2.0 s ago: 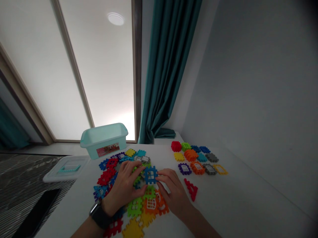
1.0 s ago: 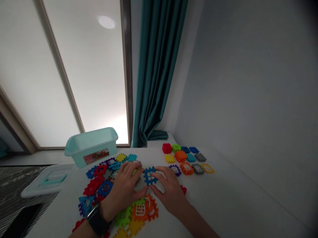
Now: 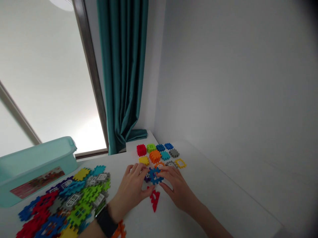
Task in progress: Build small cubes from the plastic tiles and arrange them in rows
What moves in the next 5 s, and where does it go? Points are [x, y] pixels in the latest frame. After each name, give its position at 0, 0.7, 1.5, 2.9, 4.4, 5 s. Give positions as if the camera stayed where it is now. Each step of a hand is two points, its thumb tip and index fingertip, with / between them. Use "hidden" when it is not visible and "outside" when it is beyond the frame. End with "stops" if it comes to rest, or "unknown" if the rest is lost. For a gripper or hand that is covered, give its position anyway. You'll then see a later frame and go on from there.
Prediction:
blue square plastic tile: [156, 175] [166, 146] [165, 145] [159, 146] [153, 151] [153, 151]
left hand: [150, 185]/[151, 173] [142, 178]/[147, 174] [140, 178]/[146, 174] [135, 171]/[139, 168] [70, 205]/[77, 202] [71, 206]/[78, 203]
right hand: [162, 182]/[157, 177] [168, 152]/[166, 148] [165, 150]/[163, 148] [156, 150]/[154, 149] [99, 200]/[95, 196] [98, 205]/[98, 197]

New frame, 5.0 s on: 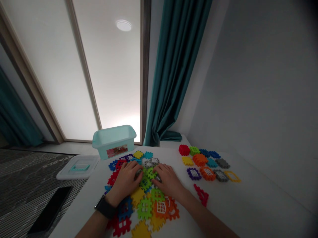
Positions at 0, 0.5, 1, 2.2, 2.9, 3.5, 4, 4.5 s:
lime green square plastic tile: [150, 173] [157, 175] [158, 185] [160, 179] [160, 179] [161, 179] [164, 183] [164, 186]
left hand: [141, 172]/[143, 172] [147, 181]/[150, 174] [156, 194]/[157, 176] [155, 187]/[156, 173] [155, 186]/[156, 173] [157, 187]/[157, 177] [158, 189]/[161, 175] [158, 193]/[162, 179]
right hand: [153, 181]/[153, 175] [164, 184]/[159, 174] [168, 194]/[157, 179] [169, 187]/[166, 182] [170, 187]/[165, 184] [172, 186]/[168, 185] [171, 178]/[173, 184] [170, 179]/[172, 186]

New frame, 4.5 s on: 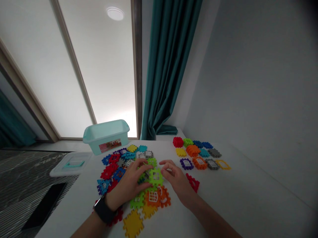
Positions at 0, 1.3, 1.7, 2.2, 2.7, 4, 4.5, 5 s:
lime green square plastic tile: [156, 177] [153, 173] [155, 174] [153, 170] stops
left hand: [150, 183]/[153, 169] [149, 175]/[150, 172] [150, 179]/[152, 168] [149, 176]/[150, 167] [150, 179]/[150, 164] [148, 178]/[146, 167] [147, 168]/[145, 173] [149, 174]/[147, 173]
right hand: [161, 169]/[163, 176] [163, 174]/[159, 176] [165, 178]/[158, 178] [161, 177]/[157, 170] [157, 180]/[156, 165] [159, 177]/[156, 175] [160, 170]/[162, 175] [162, 174]/[159, 175]

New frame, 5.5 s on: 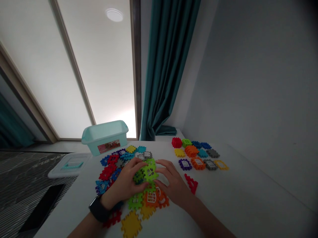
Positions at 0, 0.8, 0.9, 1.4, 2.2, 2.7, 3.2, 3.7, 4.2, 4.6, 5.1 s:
lime green square plastic tile: [150, 173] [152, 172] [153, 172] [159, 165] [183, 140] [188, 140] stops
left hand: [145, 183]/[148, 167] [143, 177]/[147, 168] [143, 176]/[147, 167] [150, 170]/[153, 162] [179, 142]/[179, 138] [183, 141]/[184, 138] [185, 142]/[184, 139] stops
right hand: [156, 179]/[155, 174] [161, 181]/[158, 175] [161, 180]/[158, 174] [170, 172]/[165, 165] [212, 162]/[209, 156] [215, 162]/[211, 155] [216, 163]/[212, 155] [215, 163]/[211, 155] [214, 164]/[210, 155] [213, 163]/[209, 155] [209, 164]/[204, 157]

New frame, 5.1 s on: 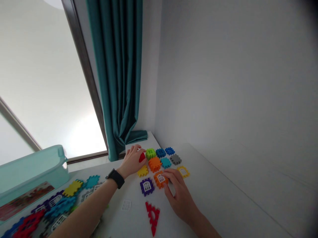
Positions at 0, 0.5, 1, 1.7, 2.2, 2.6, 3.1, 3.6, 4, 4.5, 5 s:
grey plastic tile with white window: [97, 190] [97, 190] [97, 190] [97, 190] [97, 190] [97, 190] [97, 194] [71, 235] [75, 237] [79, 235] [80, 232]
left hand: [145, 160]/[146, 153] [135, 178]/[138, 173] [100, 201]/[105, 196] [63, 235]/[72, 226] outside/[67, 234] outside/[68, 232] outside/[68, 233] outside/[72, 221] outside/[75, 226] outside/[78, 228] outside/[76, 223]
right hand: [167, 184]/[161, 177] [158, 189]/[150, 181] [145, 194]/[137, 188] [101, 209]/[94, 209] [99, 194]/[95, 190] [99, 196]/[97, 191] [101, 200]/[96, 194] outside/[64, 237] outside outside/[77, 234] [122, 193]/[123, 195]

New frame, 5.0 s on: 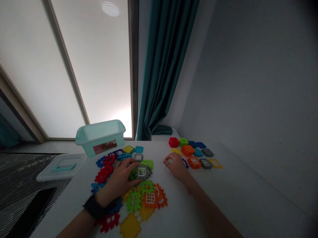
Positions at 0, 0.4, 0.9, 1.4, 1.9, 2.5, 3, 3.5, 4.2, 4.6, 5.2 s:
grey plastic tile with white window: [142, 172] [142, 171] [143, 169] [147, 176] [143, 168] [144, 166] [143, 167] [144, 167] [146, 173] [146, 173] [144, 176]
left hand: [138, 180]/[140, 166] [139, 179]/[139, 166] [140, 178]/[140, 164] [139, 183]/[144, 166] [139, 175]/[139, 163] [135, 173]/[139, 160] [133, 171]/[138, 162] [136, 171]/[140, 165] [140, 171]/[138, 178] [140, 171]/[141, 175] [142, 174]/[142, 178]
right hand: [165, 161]/[165, 163] [164, 160]/[161, 161] [149, 169]/[147, 164] [150, 168]/[147, 169] [150, 176]/[145, 166] [151, 172]/[148, 167] [152, 173]/[148, 165] [152, 172]/[148, 171] [151, 166]/[154, 172] [150, 166]/[153, 172] [147, 172]/[145, 172]

